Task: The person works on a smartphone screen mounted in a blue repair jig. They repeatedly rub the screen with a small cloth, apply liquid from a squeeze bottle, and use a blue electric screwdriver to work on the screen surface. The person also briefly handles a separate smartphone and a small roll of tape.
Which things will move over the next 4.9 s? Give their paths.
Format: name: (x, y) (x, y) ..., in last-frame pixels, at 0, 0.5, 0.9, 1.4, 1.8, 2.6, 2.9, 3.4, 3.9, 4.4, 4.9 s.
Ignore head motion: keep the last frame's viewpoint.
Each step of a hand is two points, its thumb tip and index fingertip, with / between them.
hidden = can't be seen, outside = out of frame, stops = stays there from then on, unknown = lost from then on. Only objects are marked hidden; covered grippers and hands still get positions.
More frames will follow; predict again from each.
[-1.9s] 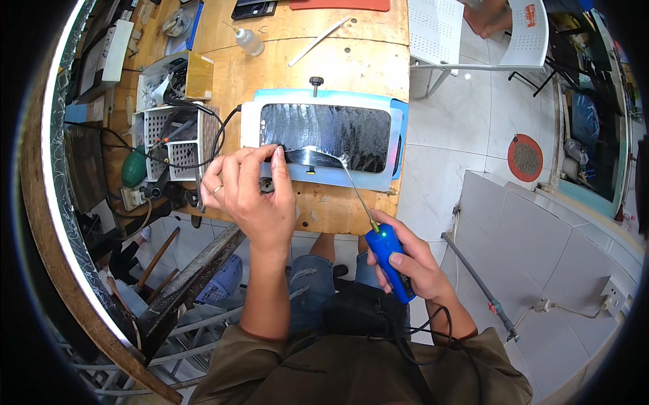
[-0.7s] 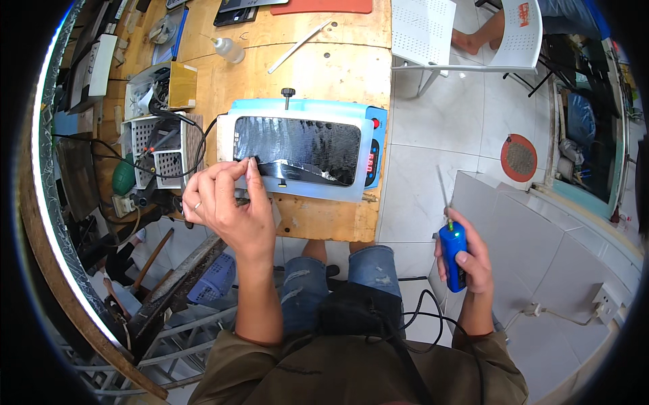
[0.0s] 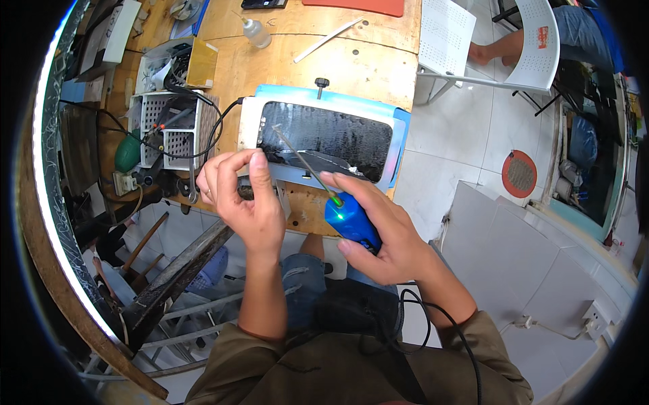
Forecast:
blue electric rotary tool with metal rod: (352, 223) (353, 283) (394, 262) (382, 242) (380, 246) (378, 244) (385, 246) (465, 261) (385, 237) (361, 245) (333, 308)
black smartphone screen with glue residue: (326, 141) (326, 141) (326, 141) (323, 143) (324, 143) (320, 139) (312, 134) (312, 134) (307, 131) stops
small grayish wad of adhesive: hidden hidden (311, 175) (301, 154) (301, 154) (297, 152) (293, 150) (295, 153) (298, 152) (306, 156) (314, 159)
left hand: (263, 155)/(258, 158) (261, 211)/(279, 229) (310, 178)/(306, 177) (302, 165)/(297, 159) (302, 165)/(297, 160) (298, 163)/(290, 160) (295, 159)/(285, 158) (296, 163)/(289, 156) (294, 161)/(292, 154) (300, 195)/(302, 191) (168, 220)/(191, 235)
right hand: (345, 243)/(335, 174) (350, 300)/(325, 242) (395, 261)/(372, 220) (382, 236)/(360, 200) (378, 237)/(356, 204) (376, 238)/(355, 203) (383, 239)/(365, 203) (482, 260)/(448, 216) (382, 242)/(361, 191) (356, 252)/(343, 196) (338, 329)/(315, 266)

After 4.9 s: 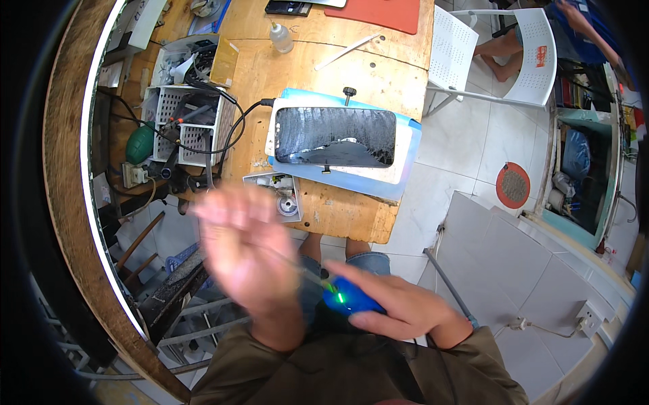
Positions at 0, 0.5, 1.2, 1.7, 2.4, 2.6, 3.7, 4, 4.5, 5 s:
blue electric rotary tool with metal rod: (353, 301) (398, 248) (409, 249) (438, 256) (401, 280) (442, 260) (468, 184) (474, 177) (483, 166) (498, 146)
left hand: (199, 211)/(222, 227) (353, 161)/(346, 160) (346, 163)/(341, 162) (348, 166)/(338, 160) (298, 241)/(313, 252) (225, 289)/(254, 295) (367, 174)/(359, 180) (366, 179)/(361, 180) (364, 179)/(356, 178) (365, 181)/(354, 174)
right hand: (357, 321)/(336, 261) (397, 239)/(380, 206) (412, 244)/(392, 209) (446, 255)/(424, 215) (410, 296)/(367, 254) (446, 272)/(405, 242) (463, 178)/(426, 172) (470, 169)/(432, 164) (480, 153)/(440, 152) (503, 129)/(456, 121)

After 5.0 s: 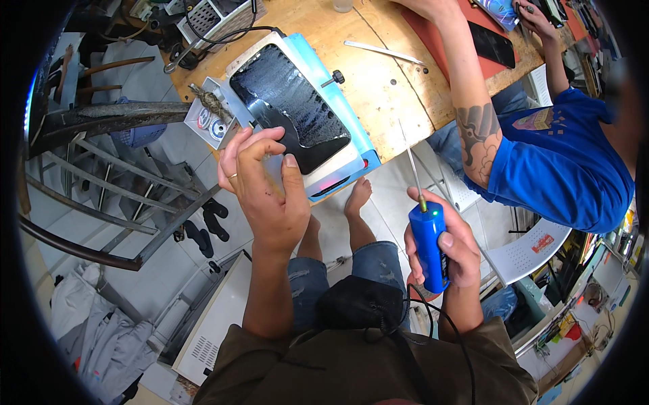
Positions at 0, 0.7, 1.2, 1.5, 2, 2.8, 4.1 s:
blue electric rotary tool with metal rod: (430, 244) (337, 270) (373, 234) (378, 234) (393, 238) (425, 246) (400, 228)
left hand: (288, 162)/(280, 147) (223, 201)/(253, 203) (302, 152)/(272, 148) (294, 156)/(273, 149) unknown
right hand: (447, 236)/(415, 189) (340, 289)/(313, 228) (367, 226)/(346, 192) (377, 225)/(351, 192) (394, 230)/(366, 195) (436, 239)/(403, 197) (400, 219)/(371, 187)

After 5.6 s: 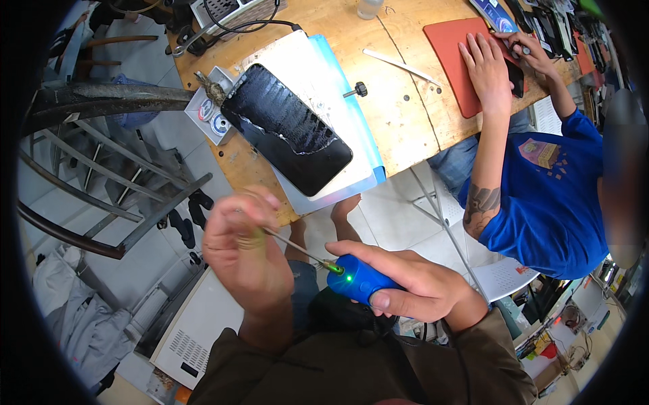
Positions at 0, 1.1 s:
blue electric rotary tool with metal rod: (362, 282) (412, 247)
left hand: (224, 216)/(258, 219) (307, 170)/(287, 164)
right hand: (371, 301)/(336, 241) (411, 242)/(383, 207)

